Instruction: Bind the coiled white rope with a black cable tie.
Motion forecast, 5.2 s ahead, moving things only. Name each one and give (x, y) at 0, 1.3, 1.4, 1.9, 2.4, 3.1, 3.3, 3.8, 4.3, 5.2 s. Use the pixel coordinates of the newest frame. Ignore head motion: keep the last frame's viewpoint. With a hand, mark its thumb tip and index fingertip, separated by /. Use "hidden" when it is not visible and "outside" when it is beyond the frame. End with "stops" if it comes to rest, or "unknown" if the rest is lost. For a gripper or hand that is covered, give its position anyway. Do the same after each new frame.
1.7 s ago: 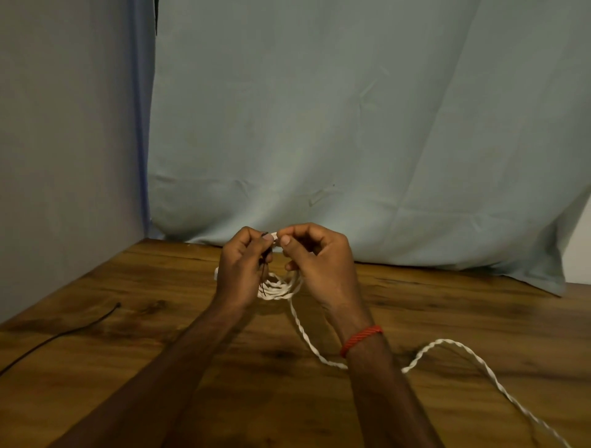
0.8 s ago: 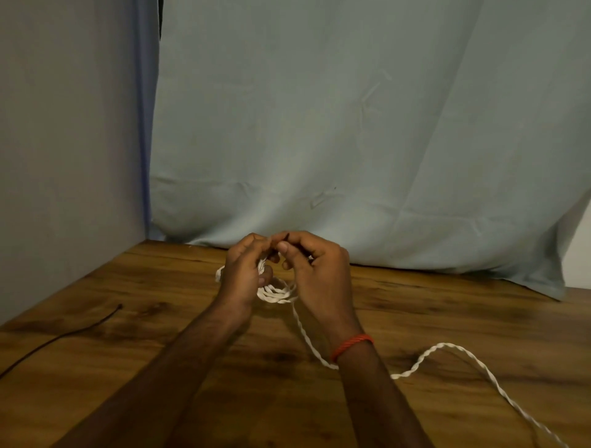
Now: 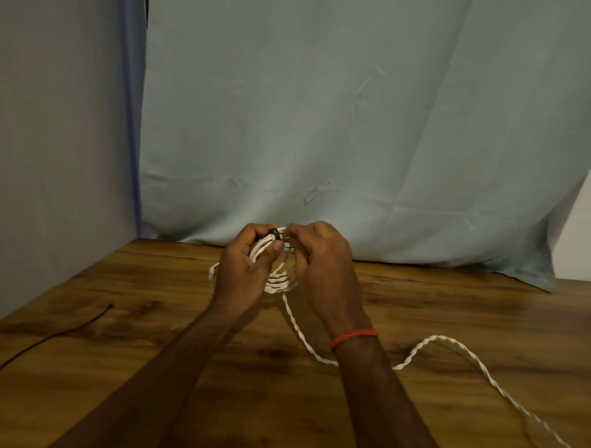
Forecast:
white twisted rope: (275, 263) (274, 264) (274, 266) (278, 265) (278, 264) (279, 265) (279, 264) (277, 264) (277, 272) (284, 293)
left hand: (280, 240)/(278, 233) (273, 240)/(275, 234) (273, 242)/(275, 234) (277, 239)/(278, 233) (281, 243)/(279, 225) (285, 242)/(289, 226) (286, 246)/(284, 228) (287, 245)/(279, 228) (268, 231)/(271, 228) (283, 239)/(283, 243)
right hand: (297, 240)/(286, 228) (278, 246)/(272, 237) (277, 246)/(270, 241) (288, 236)/(290, 229) (292, 236)/(286, 232) (299, 242)/(293, 237) (299, 236)/(292, 234) (296, 241)/(291, 234) (283, 240)/(287, 233) (285, 240)/(283, 238)

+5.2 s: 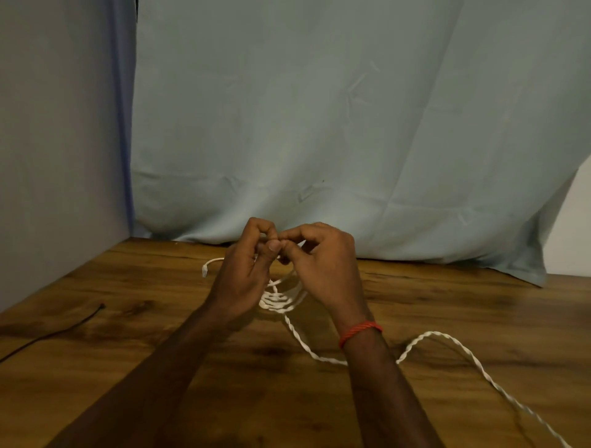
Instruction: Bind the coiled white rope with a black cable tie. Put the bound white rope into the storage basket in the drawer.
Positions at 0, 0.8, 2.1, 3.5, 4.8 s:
white twisted rope: (280, 291) (293, 304) (434, 297) hidden hidden
black cable tie: hidden (308, 251) (440, 226) hidden hidden
left hand: (278, 236)/(278, 240) (306, 263)/(292, 272) (383, 262)/(357, 246) unknown
right hand: (280, 237)/(278, 235) (313, 236)/(310, 231) (403, 237)/(391, 211) unknown

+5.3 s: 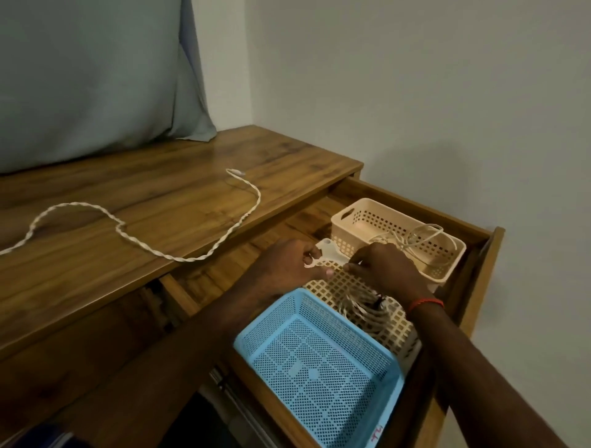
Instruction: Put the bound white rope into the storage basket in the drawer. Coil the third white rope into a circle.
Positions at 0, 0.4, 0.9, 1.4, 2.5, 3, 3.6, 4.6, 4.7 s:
white twisted rope: (120, 224) (120, 224) (120, 224) (120, 224) (122, 233) (117, 222) outside (8, 227) outside
left hand: (333, 271)/(319, 257) (315, 251)/(302, 237) (207, 204)/(200, 188) outside outside outside outside outside outside
right hand: (344, 265)/(349, 264) (327, 228)/(334, 229) (205, 192)/(215, 187) outside outside outside outside outside outside

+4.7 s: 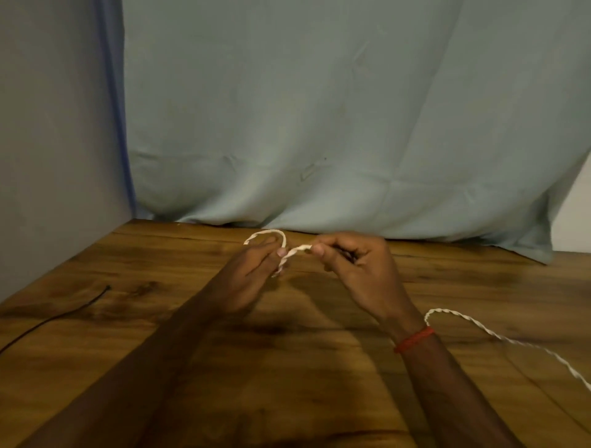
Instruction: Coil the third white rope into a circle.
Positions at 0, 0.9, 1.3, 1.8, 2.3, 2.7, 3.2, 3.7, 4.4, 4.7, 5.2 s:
white twisted rope: (309, 248) (391, 307) (376, 275) (318, 248) (258, 235) (258, 228) (309, 268) (247, 221) (221, 229) (253, 242) (286, 255)
left hand: (283, 246)/(293, 264) (250, 210)/(262, 215) (294, 249)/(288, 259) (293, 244)/(287, 276) (218, 193)/(243, 212) (289, 244)/(289, 228) (300, 248)/(306, 272) (228, 195)/(242, 200) (212, 204)/(218, 209) (248, 208)/(261, 219) (284, 252)/(284, 257)
right hand: (315, 248)/(308, 245) (285, 295)/(286, 287) (282, 290)/(287, 299) (332, 245)/(322, 224) (290, 292)/(295, 280) (264, 300)/(269, 298) (331, 242)/(355, 252) (320, 267)/(331, 264) (312, 255)/(308, 253) (278, 287)/(286, 289) (308, 264)/(307, 243)

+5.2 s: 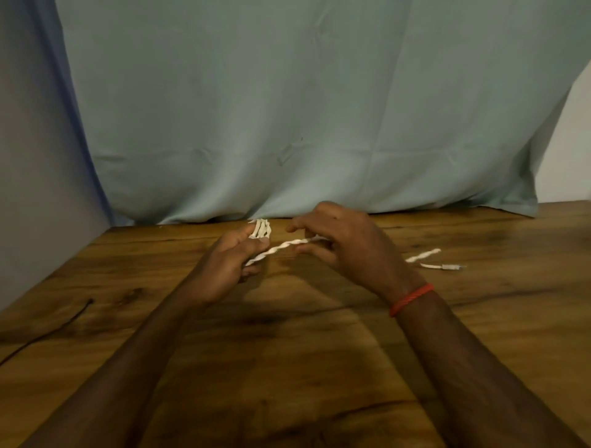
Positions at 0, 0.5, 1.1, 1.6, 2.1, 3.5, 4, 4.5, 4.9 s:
white twisted rope: (260, 238) (252, 254) (218, 231) (219, 217) (266, 238) (243, 227) (241, 230) (258, 254) (240, 241)
left hand: (268, 239)/(270, 244) (241, 224)/(244, 242) (196, 195)/(210, 202) (249, 220)/(246, 223) (279, 240)/(282, 245) (229, 198)/(236, 213) (229, 193)/(238, 217) (258, 226)/(269, 235) (233, 208)/(231, 227)
right hand: (294, 248)/(290, 226) (321, 217)/(312, 194) (278, 282)/(260, 245) (267, 256)/(255, 251) (303, 231)/(310, 226) (290, 230)/(278, 242) (277, 246)/(273, 245) (338, 197)/(330, 194) (304, 240)/(297, 243)

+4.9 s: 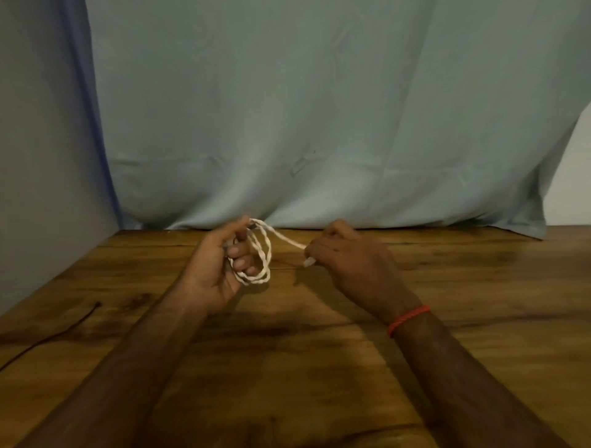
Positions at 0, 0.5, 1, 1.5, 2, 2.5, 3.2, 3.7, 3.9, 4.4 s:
white twisted rope: (253, 251) (273, 229) (289, 240) (282, 247) (291, 255) (289, 264) (287, 275) (292, 274) (295, 274) (284, 271)
left hand: (248, 217)/(246, 236) (278, 224)/(291, 224) (288, 230)/(303, 242) (286, 232)/(291, 242) (287, 239)/(290, 263) (268, 230)/(271, 264) (283, 228)/(275, 275) (290, 244)/(308, 263) (292, 246)/(315, 260) (267, 243)/(276, 260)
right hand: (316, 252)/(308, 255) (276, 265)/(283, 272) (283, 255)/(304, 254) (298, 243)/(294, 227) (310, 254)/(303, 243) (288, 258)/(289, 258) (285, 267)/(280, 223) (306, 234)/(295, 239) (312, 233)/(299, 239) (302, 239)/(279, 250)

